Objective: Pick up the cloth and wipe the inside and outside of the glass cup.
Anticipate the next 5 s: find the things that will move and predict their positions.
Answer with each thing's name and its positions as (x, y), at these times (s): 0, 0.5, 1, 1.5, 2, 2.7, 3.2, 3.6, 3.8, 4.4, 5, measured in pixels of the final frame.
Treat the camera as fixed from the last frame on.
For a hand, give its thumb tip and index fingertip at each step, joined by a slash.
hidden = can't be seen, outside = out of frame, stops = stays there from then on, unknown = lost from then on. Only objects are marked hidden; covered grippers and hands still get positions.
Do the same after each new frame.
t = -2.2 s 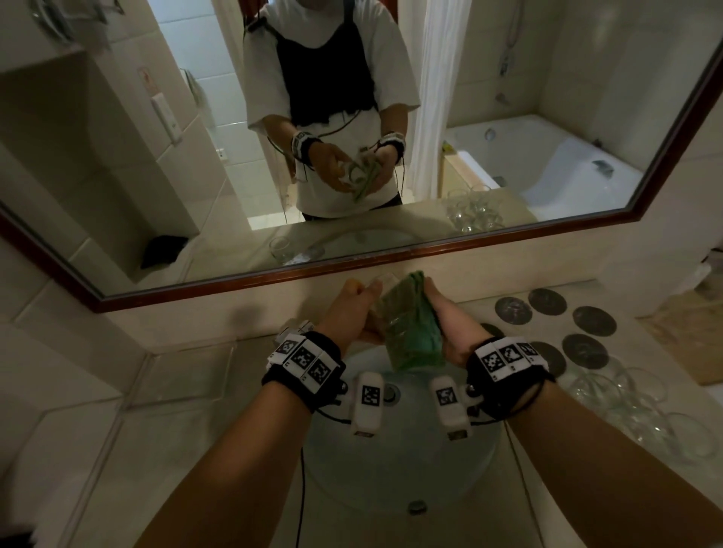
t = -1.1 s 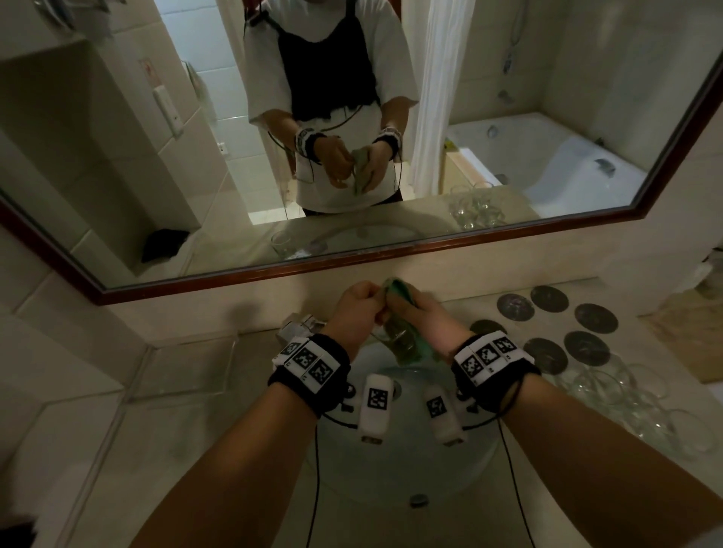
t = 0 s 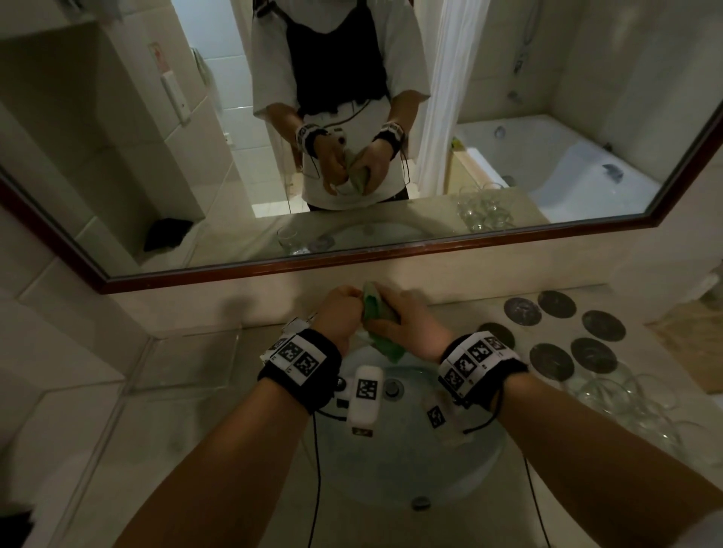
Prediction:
green cloth: (381, 322) (399, 316) (420, 316) (397, 324) (390, 319) (425, 315) (396, 318) (410, 318) (424, 323) (434, 320) (443, 317)
clear glass cup: (371, 322) (383, 316) (398, 296) (382, 321) (378, 320) (404, 306) (384, 318) (396, 323) (408, 317) (415, 297) (423, 293)
left hand: (370, 311)/(378, 306) (371, 282)/(376, 292) (368, 279)/(373, 286) (374, 286)/(377, 297) (377, 307)/(390, 306) (378, 279)/(381, 295) (383, 299)/(395, 306) (384, 291)/(395, 297) (388, 278)/(400, 289) (389, 287)/(400, 290) (440, 301)/(416, 267)
right hand: (360, 319)/(368, 283) (382, 285)/(367, 290) (407, 258)/(379, 285) (378, 301)/(373, 302) (371, 312)/(375, 295) (411, 260)/(379, 287) (376, 310)/(380, 290) (390, 291)/(381, 301) (412, 270)/(379, 292) (422, 271)/(385, 298) (430, 278)/(414, 292)

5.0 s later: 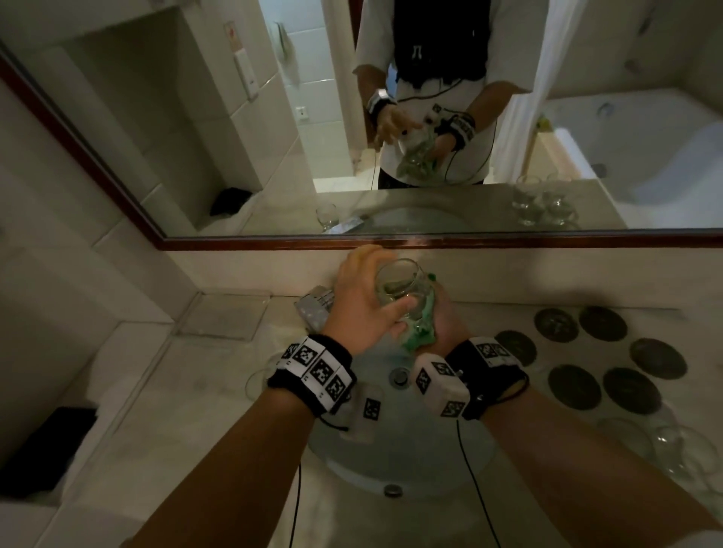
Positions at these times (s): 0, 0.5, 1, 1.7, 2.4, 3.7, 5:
green cloth: (419, 319) (425, 330) (451, 307) (440, 306) (447, 304) (448, 287) (430, 286)
clear glass cup: (401, 290) (403, 293) (396, 286) (419, 307) (417, 301) (420, 295) (407, 298)
left hand: (414, 302)/(398, 263) (424, 310)/(401, 272) (414, 322)/(398, 281) (431, 342)/(423, 295) (416, 316)/(409, 278) (404, 266)/(423, 299) (398, 275)/(400, 314)
right hand: (414, 276)/(391, 289) (414, 291)/(398, 309) (456, 280)/(439, 286) (424, 303)/(412, 285) (432, 291)/(415, 291) (425, 306)/(424, 267) (400, 327)/(415, 252)

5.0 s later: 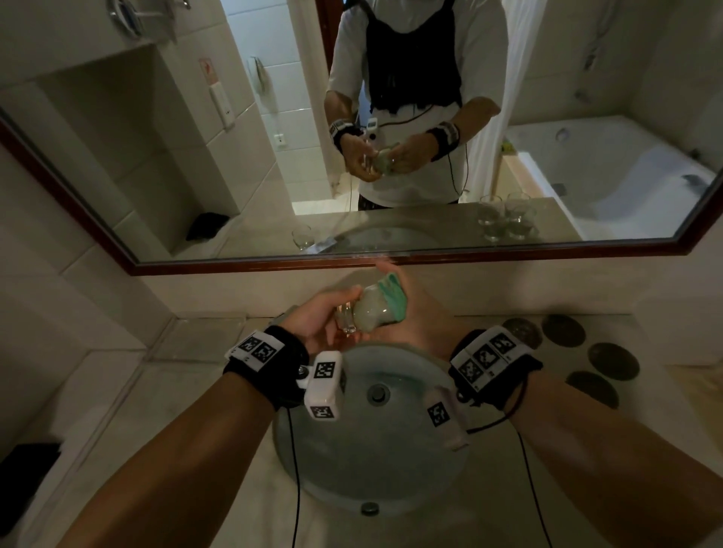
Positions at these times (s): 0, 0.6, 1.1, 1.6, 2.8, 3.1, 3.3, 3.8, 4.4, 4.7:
green cloth: (390, 298) (393, 312) (378, 319) (376, 319) (267, 352) (275, 361) (276, 363) (277, 354) (468, 356) (634, 394)
clear glass cup: (367, 310) (359, 312) (356, 329) (358, 340) (199, 405) (208, 411) stops
left hand: (361, 289)/(362, 325) (360, 318)/(354, 294) (346, 306)/(355, 332) (364, 364)/(349, 319) (209, 416)/(191, 390) (216, 424)/(201, 397) (221, 425)/(204, 397) (191, 391)/(183, 371) (364, 342)/(368, 326) (517, 386)/(514, 362)
right hand: (361, 337)/(377, 267) (366, 315)/(365, 296) (361, 353)/(364, 294) (350, 332)/(358, 314) (264, 347)/(266, 338) (273, 355)/(278, 342) (275, 356)/(279, 344) (276, 343)/(282, 335) (464, 345)/(473, 336) (632, 387)/(630, 372)

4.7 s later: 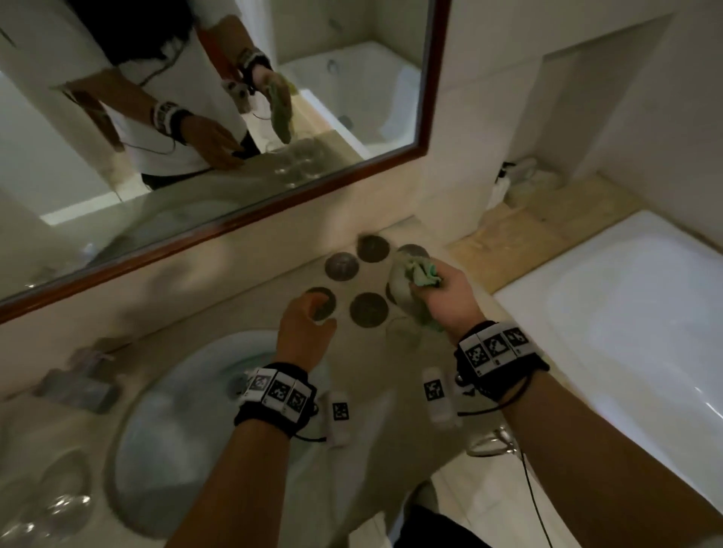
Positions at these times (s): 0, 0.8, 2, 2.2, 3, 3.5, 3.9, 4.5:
green cloth: (413, 285) (446, 304) (186, 362) (176, 378) (222, 379) (202, 385) (183, 386) (196, 378)
clear glass cup: hidden (409, 331) (157, 380) (145, 388) (153, 424) (159, 411) (156, 399) (175, 381)
left hand: (337, 320)/(329, 300) (425, 343)/(403, 316) (160, 360)/(143, 352) (169, 389)/(135, 368) (162, 387)/(158, 405) (171, 372)/(159, 378) (144, 359)/(157, 365) (161, 360)/(154, 372)
right hand: (410, 280)/(407, 268) (460, 308)/(437, 291) (177, 350)/(170, 350) (160, 369)/(162, 369) (217, 365)/(209, 362) (185, 359)/(184, 361) (163, 357)/(167, 349) (178, 343)/(172, 366)

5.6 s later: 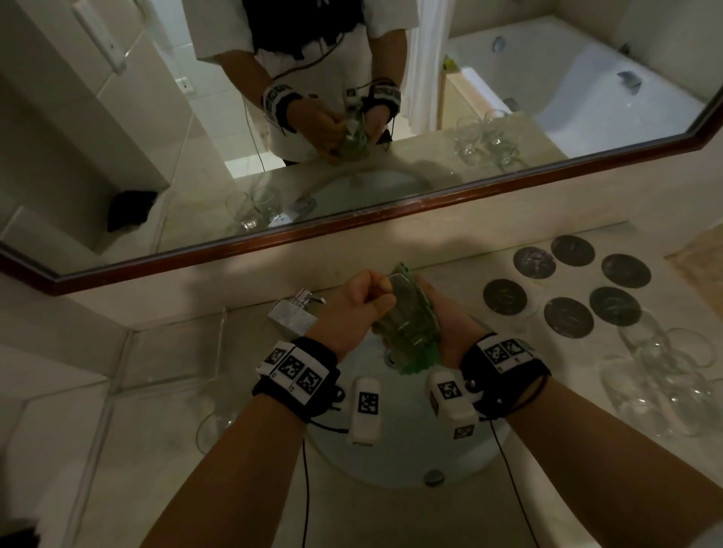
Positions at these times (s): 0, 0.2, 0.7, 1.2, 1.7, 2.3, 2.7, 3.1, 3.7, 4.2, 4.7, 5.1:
green cloth: (416, 328) (407, 323) (407, 320) (393, 310) (426, 311) (442, 310) (442, 315) (442, 314) (458, 317) (448, 307) (436, 307) (429, 306)
clear glass cup: (403, 314) (398, 321) (393, 327) (390, 330) (412, 312) (427, 298) (421, 320) (433, 327) (440, 317) (434, 291) (419, 319) (419, 321)
left hand: (389, 297)/(390, 292) (386, 295)/(385, 292) (380, 305)/(393, 305) (383, 307)/(387, 307) (389, 282)/(407, 284) (388, 285)/(402, 283) (426, 295)/(435, 303) (428, 309)/(445, 309) (419, 282)/(437, 290) (392, 277)/(403, 289) (414, 288)/(426, 294) (415, 291)/(430, 296)
right hand: (413, 271)/(377, 297) (402, 275)/(378, 298) (391, 301)/(388, 285) (377, 318)/(383, 274) (414, 277)/(390, 290) (437, 264)/(397, 292) (415, 310)/(412, 290) (427, 325)/(424, 275) (436, 279)/(418, 288) (439, 254)/(399, 295) (412, 299)/(407, 281) (410, 305)/(406, 285)

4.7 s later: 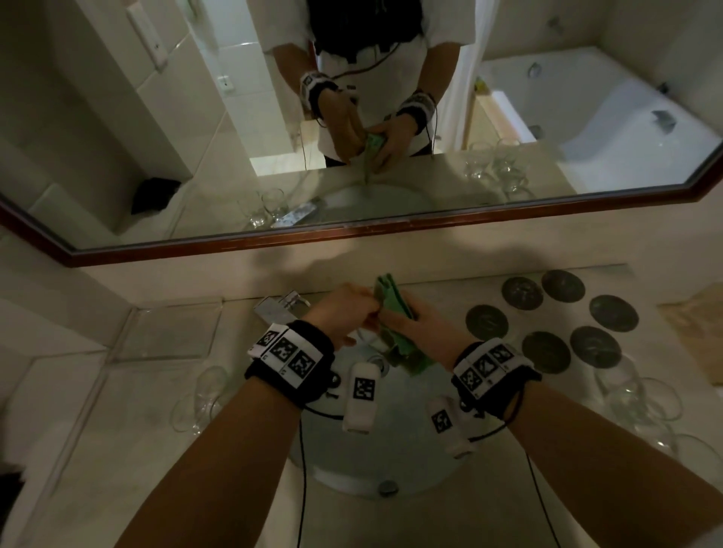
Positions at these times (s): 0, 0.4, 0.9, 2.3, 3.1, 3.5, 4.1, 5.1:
green cloth: (399, 323) (392, 321) (402, 329) (364, 344) (367, 336) (372, 343) (390, 294) (353, 317)
clear glass cup: (381, 332) (381, 335) (390, 320) (334, 311) (341, 304) (338, 307) (329, 304) (342, 315)
left hand: (380, 303)/(391, 310) (381, 306)/(393, 312) (360, 281)/(371, 297) (326, 309)/(324, 323) (356, 329)/(332, 273) (349, 323)/(326, 273) (335, 332)/(325, 279) (341, 347)/(344, 283)
right hand: (375, 313)/(377, 296) (372, 319)/(376, 299) (398, 278)/(358, 307) (361, 300)/(339, 331) (355, 290)/(335, 316) (354, 310)/(344, 323) (383, 303)/(379, 280) (314, 315)/(342, 269)

